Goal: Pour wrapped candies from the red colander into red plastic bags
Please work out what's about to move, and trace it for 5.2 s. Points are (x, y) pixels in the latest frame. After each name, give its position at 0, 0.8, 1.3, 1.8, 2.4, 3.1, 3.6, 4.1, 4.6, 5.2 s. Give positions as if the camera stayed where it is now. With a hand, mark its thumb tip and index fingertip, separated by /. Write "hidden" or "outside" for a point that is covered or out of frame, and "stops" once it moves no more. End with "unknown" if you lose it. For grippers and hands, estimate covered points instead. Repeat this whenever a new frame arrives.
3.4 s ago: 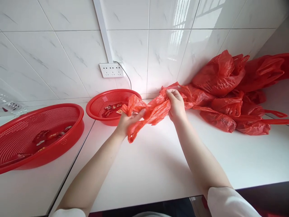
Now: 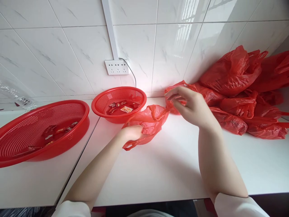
red plastic bag: (148, 124) (147, 132) (144, 130) (143, 134) (146, 138) (136, 137) (140, 140) stops
red plastic colander: (119, 104) (119, 104) (119, 104) (119, 104) (119, 104) (119, 104) (119, 101) (129, 89) (130, 94) (124, 94)
white and orange candy packet: (126, 109) (126, 109) (126, 109) (126, 109) (126, 109) (126, 109) (125, 105) (134, 113) (134, 115) (131, 114)
red candy packet: hidden hidden hidden hidden hidden hidden (133, 100) (142, 113) (146, 120) (144, 122)

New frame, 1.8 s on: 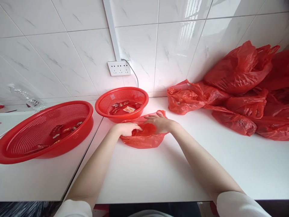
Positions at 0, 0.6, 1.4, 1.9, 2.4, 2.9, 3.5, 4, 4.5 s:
red plastic bag: (144, 134) (148, 137) (136, 137) (140, 139) stops
red plastic colander: (122, 104) (122, 104) (122, 104) (121, 101) (132, 89) (132, 93) (126, 93) (133, 93) (120, 92)
white and orange candy packet: (129, 109) (129, 109) (129, 109) (128, 104) (137, 112) (137, 114) (134, 113) (137, 114) (130, 112)
red candy packet: hidden hidden hidden (135, 99) (143, 113) (147, 119) (145, 122) (151, 142) (151, 142)
dark red and gold candy packet: hidden hidden hidden hidden hidden hidden hidden (143, 119) (144, 128)
left hand: (130, 137)/(141, 130) (133, 137)/(144, 128) (118, 115)/(131, 121) (120, 123)/(124, 119) (129, 125)/(133, 123) (128, 125)/(132, 122) (126, 124)/(130, 121) (129, 126)/(133, 122) (124, 122)/(127, 119)
right hand: (154, 134)/(143, 124) (156, 134)/(150, 126) (159, 139)/(149, 129) (153, 118)/(157, 122) (148, 116)/(145, 113) (149, 124)/(144, 119) (149, 117)/(148, 118) (143, 123)/(142, 123) (146, 129)/(145, 130)

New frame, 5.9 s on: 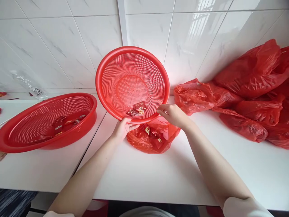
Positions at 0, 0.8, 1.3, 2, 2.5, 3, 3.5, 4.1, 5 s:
red plastic colander: (132, 85) (143, 94) (131, 87) (137, 89) (132, 87) (132, 86) (146, 88) (130, 91) (143, 68)
white and orange candy packet: (140, 110) (147, 122) (140, 116) (151, 112) (148, 114) (143, 127) stops
red candy packet with round patterns: (140, 105) (149, 107) (140, 107) (142, 110) (138, 107) (140, 107) (147, 113) (151, 115) (150, 136)
dark candy packet with white lettering: (133, 112) (150, 112) (144, 132) (144, 132) (144, 132) (144, 132) (144, 132) (144, 132) hidden
left hand: (132, 119)/(136, 116) (137, 123)/(142, 120) (133, 120)/(137, 117) (133, 120)/(136, 119) (130, 118)/(133, 116) (132, 119)/(133, 119) (136, 123)/(141, 119) (127, 118)/(130, 116) (124, 115)/(124, 106)
right hand: (156, 112)/(155, 114) (152, 108)/(150, 113) (148, 118)/(146, 118) (152, 116)/(149, 117) (151, 119)/(148, 121) (155, 110)/(153, 110) (146, 122)/(144, 111) (153, 113)/(151, 119) (163, 102)/(169, 97)

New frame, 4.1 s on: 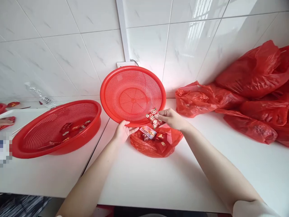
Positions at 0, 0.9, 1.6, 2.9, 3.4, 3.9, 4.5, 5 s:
red plastic bag: (155, 142) (155, 142) (155, 142) (155, 142) (155, 142) (157, 138) (159, 117) (146, 137)
red plastic colander: (133, 96) (144, 75) (181, 52) (43, 138) (46, 133) stops
red plastic colander: (58, 128) (58, 128) (79, 116) (131, 106) stops
red candy packet with round patterns: (154, 118) (153, 140) (153, 140) (153, 140) (153, 140) (153, 140) hidden hidden
left hand: (131, 122)/(133, 120) (127, 119)/(127, 110) (103, 123)/(106, 119) (111, 122)/(109, 121) (132, 137)/(123, 142) (136, 136)/(127, 138) (121, 90)/(118, 102) (158, 103)/(157, 116)
right hand: (155, 117)/(154, 123) (165, 106)/(170, 101) (192, 94)/(200, 89) (76, 148)/(83, 133) (164, 124)/(163, 113) (181, 115)/(179, 107) (205, 77)/(211, 67) (163, 106)/(153, 98)

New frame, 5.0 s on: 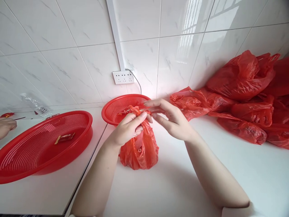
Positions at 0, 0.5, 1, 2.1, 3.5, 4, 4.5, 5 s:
red plastic bag stuffed with spare bags: (187, 103) (187, 103) (187, 103) (187, 103) (186, 104) (177, 112) (172, 133) (169, 132)
red plastic bag: (140, 146) (140, 140) (144, 141) (160, 130) (230, 129) stops
left hand: (149, 113)/(150, 125) (141, 108)/(148, 111) (141, 120)/(143, 128) (135, 114)/(132, 124) (133, 121)/(135, 121) (144, 124)/(144, 125) (165, 143)/(165, 125) (163, 141)/(164, 128)
right hand: (154, 116)/(144, 109) (155, 127)/(147, 120) (147, 114)/(140, 111) (194, 88)/(185, 98) (193, 103)/(194, 99) (180, 110)/(180, 108) (168, 115)/(169, 117) (172, 113)/(171, 114)

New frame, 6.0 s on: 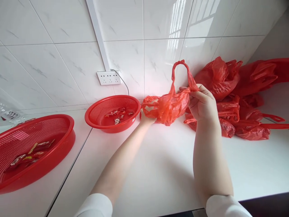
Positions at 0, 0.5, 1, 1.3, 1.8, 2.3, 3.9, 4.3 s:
red plastic bag: (172, 105) (146, 130) (128, 131) (128, 130) (133, 140) (130, 147) (134, 145) (133, 146)
left hand: (163, 111)/(161, 103) (147, 136)/(149, 130) (115, 128)/(116, 131) (104, 125)/(111, 123) (120, 145)/(129, 147) (131, 145)/(132, 147) (119, 154)/(130, 143) (126, 148)/(133, 135)
right hand: (190, 93)/(192, 91) (162, 107)/(167, 106) (155, 117)/(151, 114) (145, 144)/(145, 147) (140, 151)/(142, 156) (138, 143)/(136, 145) (148, 144)/(141, 140) (138, 142)/(132, 136)

